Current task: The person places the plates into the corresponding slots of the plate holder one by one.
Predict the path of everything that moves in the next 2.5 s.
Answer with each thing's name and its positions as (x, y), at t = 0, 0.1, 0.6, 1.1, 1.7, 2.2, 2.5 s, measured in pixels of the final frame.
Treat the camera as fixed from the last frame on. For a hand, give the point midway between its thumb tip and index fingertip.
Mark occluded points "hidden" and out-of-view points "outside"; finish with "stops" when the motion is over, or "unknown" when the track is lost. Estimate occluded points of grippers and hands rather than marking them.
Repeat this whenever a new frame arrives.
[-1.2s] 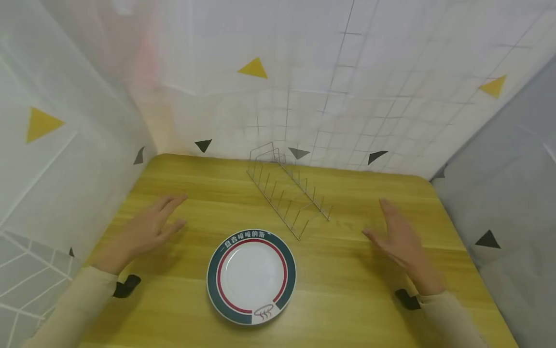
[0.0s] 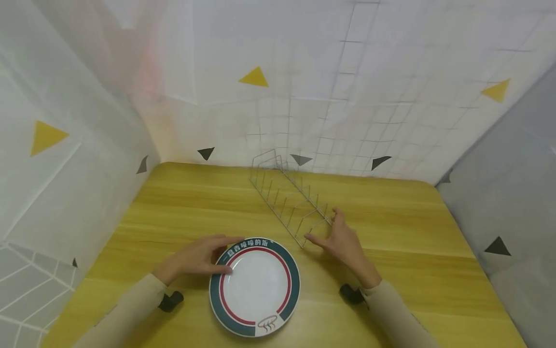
teal-rimmed plate with red ring: (255, 287) (255, 287) (255, 286) (252, 285) (245, 279) (243, 249) (246, 203)
left hand: (244, 256) (243, 256) (247, 251) (248, 249) (242, 242) (240, 220) (236, 181)

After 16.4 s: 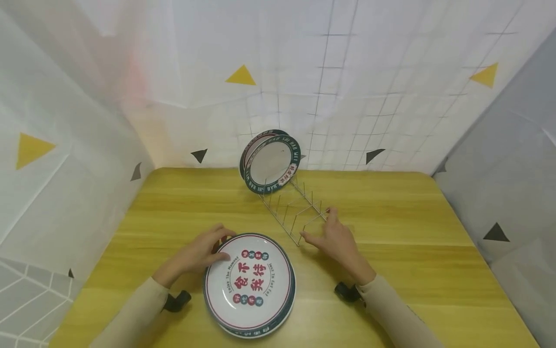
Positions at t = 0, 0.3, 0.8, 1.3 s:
white plate with red Chinese characters: (248, 283) (243, 278) (239, 274) (245, 199)
left hand: (240, 247) (237, 243) (234, 240) (228, 179)

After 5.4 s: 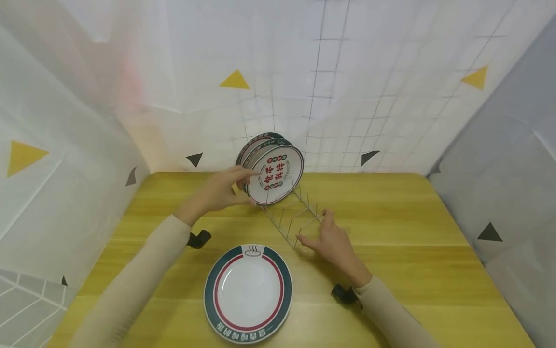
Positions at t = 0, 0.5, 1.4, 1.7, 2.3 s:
teal-rimmed plate with red ring: (248, 293) (248, 293) (240, 278) stops
left hand: (263, 189) (240, 252) (234, 244) stops

